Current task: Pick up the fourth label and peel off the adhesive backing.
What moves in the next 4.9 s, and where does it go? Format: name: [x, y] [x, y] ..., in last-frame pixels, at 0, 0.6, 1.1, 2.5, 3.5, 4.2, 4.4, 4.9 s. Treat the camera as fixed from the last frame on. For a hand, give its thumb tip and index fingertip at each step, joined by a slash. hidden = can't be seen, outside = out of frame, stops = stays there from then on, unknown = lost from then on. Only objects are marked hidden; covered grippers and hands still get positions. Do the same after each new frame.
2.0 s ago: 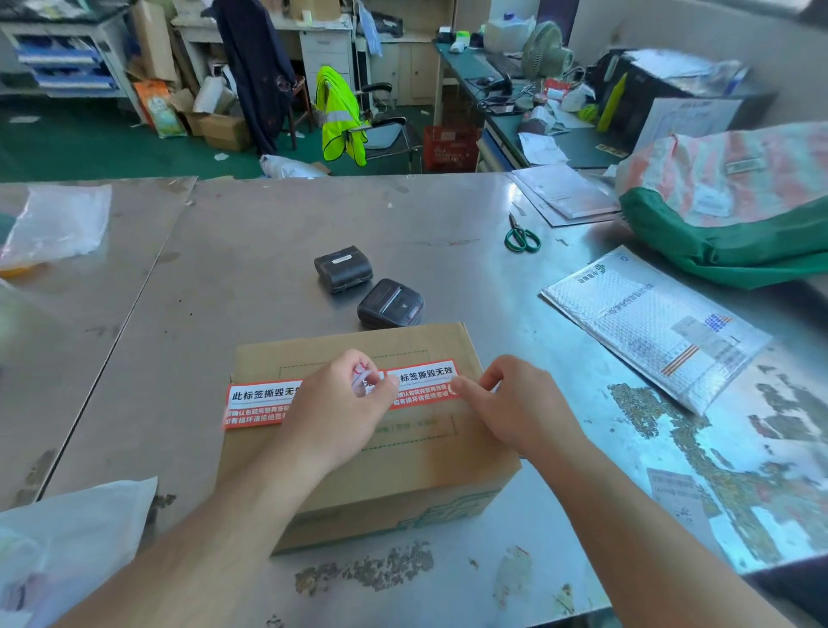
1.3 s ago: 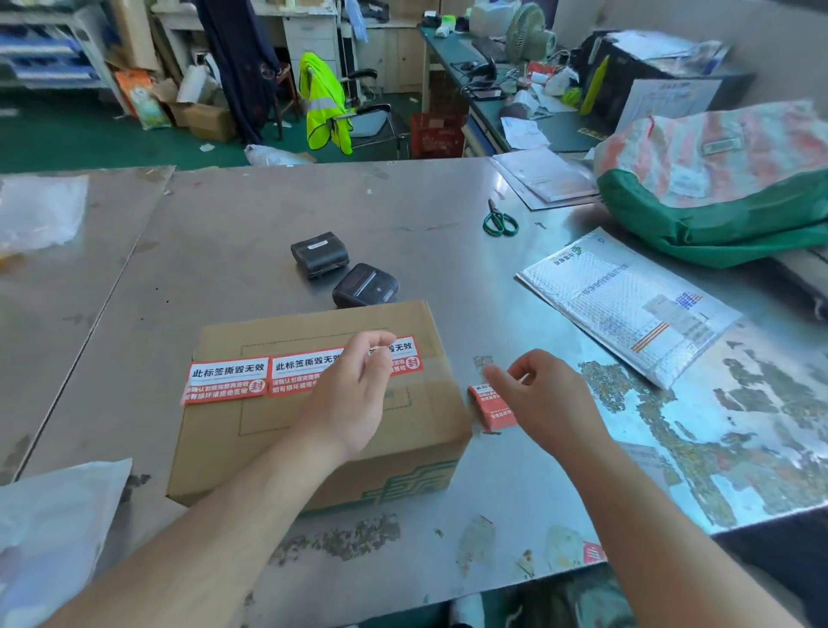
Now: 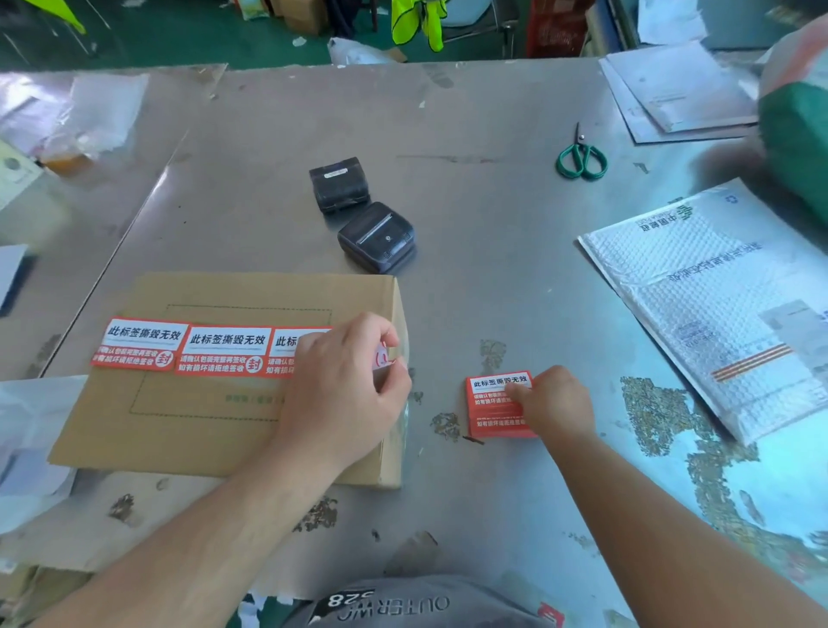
red and white seal label: [499, 392] [507, 383] [519, 391] [162, 339] [86, 308] [38, 318] [33, 324] [39, 341]
crumpled label backing paper: [383, 354] [380, 356] [373, 352] outside outside outside outside outside
left hand: [398, 356]/[392, 345] [395, 355]/[389, 345] [389, 354]/[382, 346] [45, 329]/[58, 358] outside/[44, 328] outside/[61, 326] outside/[59, 331] outside
right hand: [509, 386]/[536, 401] [524, 382]/[536, 392] [541, 394]/[531, 400] [139, 323]/[159, 344] [23, 307]/[40, 310] outside outside outside

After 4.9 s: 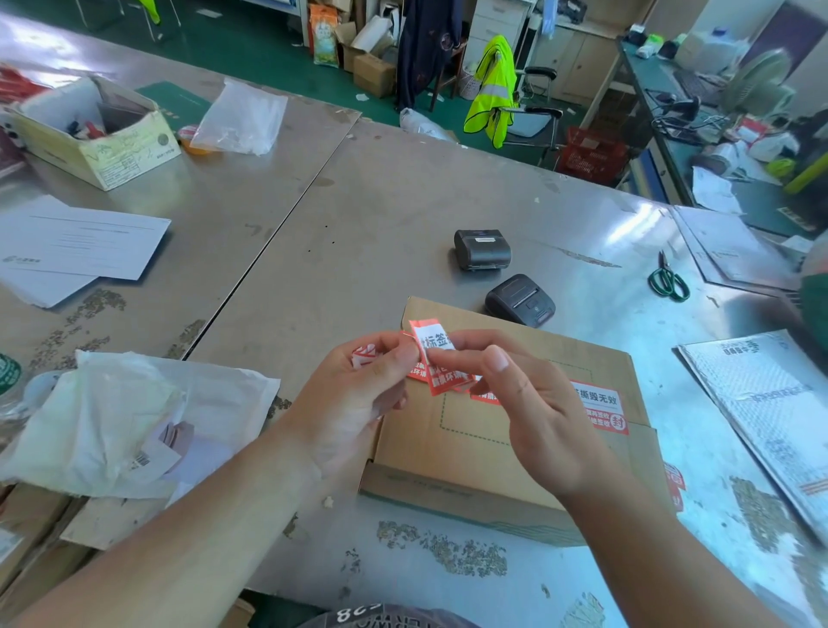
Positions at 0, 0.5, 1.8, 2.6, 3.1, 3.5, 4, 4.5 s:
red and white seal label: [439, 354] [457, 373] [472, 381] [487, 384] [484, 380] [485, 379] [481, 381] [490, 375]
crumpled label backing paper: [365, 355] [379, 371] [410, 358] [417, 369] [421, 364] [423, 363] [430, 364] [441, 361]
left hand: [418, 352]/[431, 361] [433, 384]/[427, 397] [453, 349]/[472, 367] [465, 373]/[464, 381] [466, 369]/[471, 374] [470, 373]/[471, 381] [479, 372]/[483, 378] [489, 368]/[489, 383]
right hand: [490, 344]/[427, 352] [503, 359]/[441, 369] [549, 343]/[469, 351] [539, 368]/[470, 358] [534, 371]/[469, 357] [548, 357]/[474, 360] [529, 369]/[483, 415] [545, 375]/[488, 398]

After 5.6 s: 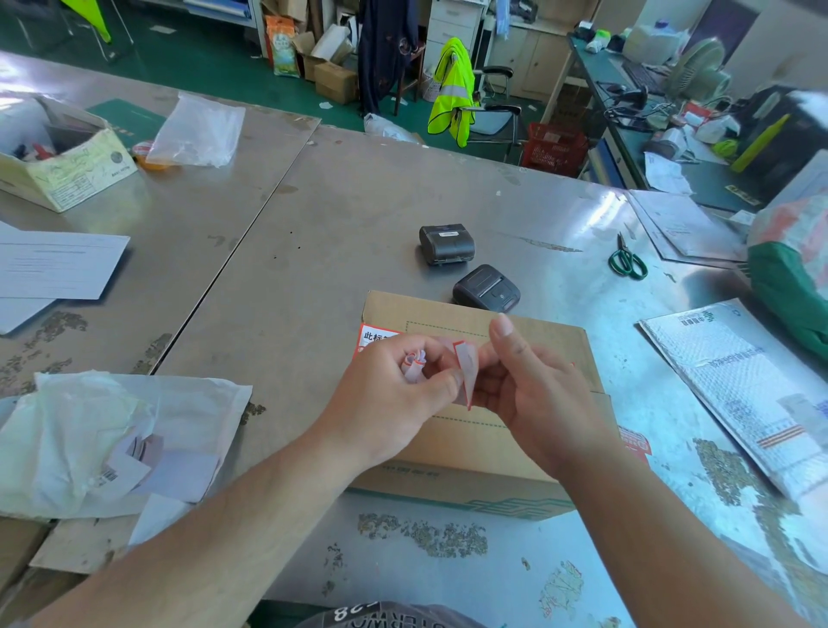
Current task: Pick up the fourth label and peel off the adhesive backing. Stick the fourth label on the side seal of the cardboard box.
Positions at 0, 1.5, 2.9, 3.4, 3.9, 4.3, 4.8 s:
red and white seal label: [464, 370] [461, 357] [479, 346] [468, 347] [392, 344] [373, 336] [330, 343]
crumpled label backing paper: [413, 365] [388, 381] [347, 337] [295, 351] [256, 362] [303, 368] [274, 344]
left hand: [466, 372]/[455, 386] [422, 360]/[427, 360] [376, 343]/[373, 311] [326, 328]/[331, 305] [325, 350]/[319, 323] [352, 350]/[340, 359] [324, 338]/[321, 350]
right hand: [496, 315]/[445, 365] [486, 328]/[452, 343] [529, 323]/[514, 340] [490, 314]/[475, 331] [412, 316]/[409, 336] [390, 311]/[390, 330] [358, 296]/[357, 320]

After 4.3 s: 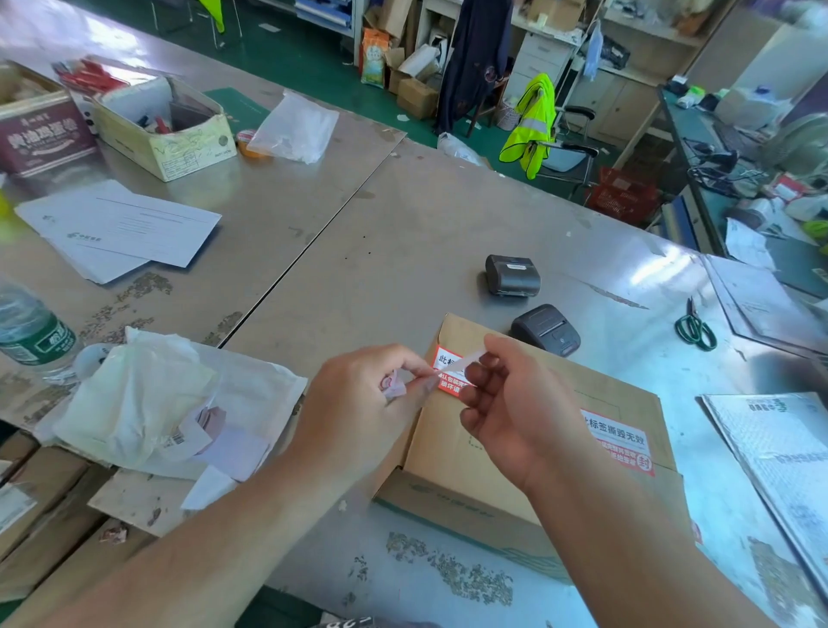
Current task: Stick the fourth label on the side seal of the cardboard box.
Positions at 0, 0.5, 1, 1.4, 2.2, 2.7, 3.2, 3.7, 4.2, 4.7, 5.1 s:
red and white seal label: [462, 365] [414, 360] [427, 345] [426, 352] [424, 356] [423, 355] [424, 358] [424, 362] [429, 365] stops
crumpled label backing paper: [392, 383] [360, 351] [376, 344] [377, 347] [386, 352] [391, 354] [390, 358] [379, 359] [399, 351] [389, 389] [381, 399]
left hand: [442, 376]/[428, 382] [406, 354]/[402, 366] [422, 348]/[417, 349] [425, 353]/[408, 333] [430, 358]/[413, 349] [441, 360]/[416, 348] [439, 362]/[410, 348] [417, 348]/[414, 372] [432, 329]/[432, 363] [416, 365]/[414, 384] [417, 378]/[411, 408]
right hand: [478, 343]/[480, 363] [451, 323]/[443, 344] [448, 309]/[453, 338] [444, 314]/[452, 338] [434, 332]/[447, 343] [433, 334]/[448, 344] [435, 328]/[463, 310] [437, 320]/[461, 313] [440, 337]/[458, 325] [424, 380]/[443, 331] [422, 386]/[441, 334]

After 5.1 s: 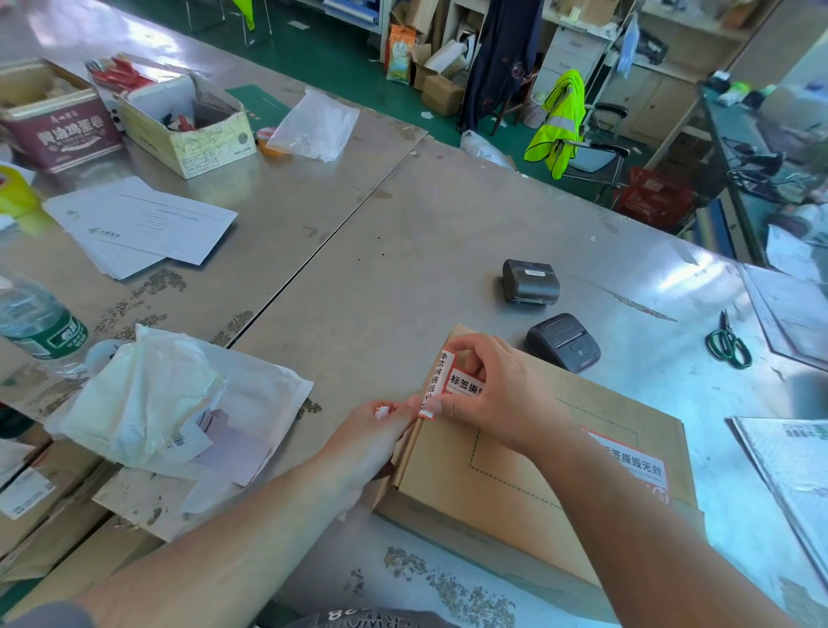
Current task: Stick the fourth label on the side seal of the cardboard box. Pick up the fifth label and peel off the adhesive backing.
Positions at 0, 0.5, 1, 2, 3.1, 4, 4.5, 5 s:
red and white seal label: hidden hidden hidden hidden [781, 589] [695, 542] [682, 539] [781, 520]
crumpled label backing paper: [383, 410] [397, 372] [379, 411] [470, 377] [646, 452] [760, 495] [761, 492] [770, 486]
left hand: [421, 391]/[414, 421] [437, 351]/[429, 387] [421, 390]/[408, 421] [505, 363]/[488, 388] [680, 451]/[672, 453] [784, 499]/[788, 502] [784, 495]/[792, 501] [806, 489]/[804, 484]
right hand: [424, 401]/[448, 346] [450, 335]/[471, 330] [429, 402]/[449, 351] [687, 451]/[678, 453] [796, 557]/[791, 556] [717, 539]/[739, 586] [709, 539]/[710, 568] [816, 533]/[789, 540]

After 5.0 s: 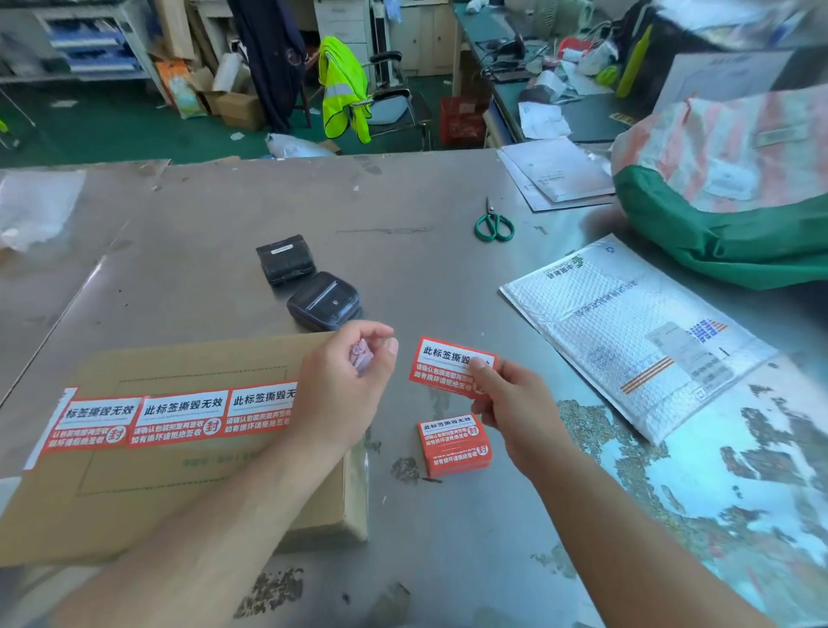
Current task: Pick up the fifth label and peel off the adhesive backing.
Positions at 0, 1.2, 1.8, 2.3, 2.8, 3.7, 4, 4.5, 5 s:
red and white seal label: [452, 368] [396, 392] [396, 403] [371, 412] [367, 413] [379, 412] [381, 415] [385, 414] [395, 415]
crumpled label backing paper: [361, 355] [309, 397] [327, 402] [295, 420] [296, 419] [304, 413] [307, 412] [320, 411] [335, 412]
left hand: [392, 341]/[391, 337] [364, 383]/[352, 404] [384, 380]/[373, 400] [329, 404]/[383, 410] [321, 418]/[390, 410] [354, 408]/[368, 396] [358, 411]/[377, 401] [371, 411]/[377, 409] [391, 409]/[395, 407]
right hand: [474, 364]/[465, 380] [460, 378]/[457, 365] [435, 395]/[393, 399] [421, 402]/[370, 395] [419, 398]/[366, 396] [426, 394]/[376, 398] [429, 397]/[381, 401] [429, 399]/[397, 432] [444, 404]/[396, 427]

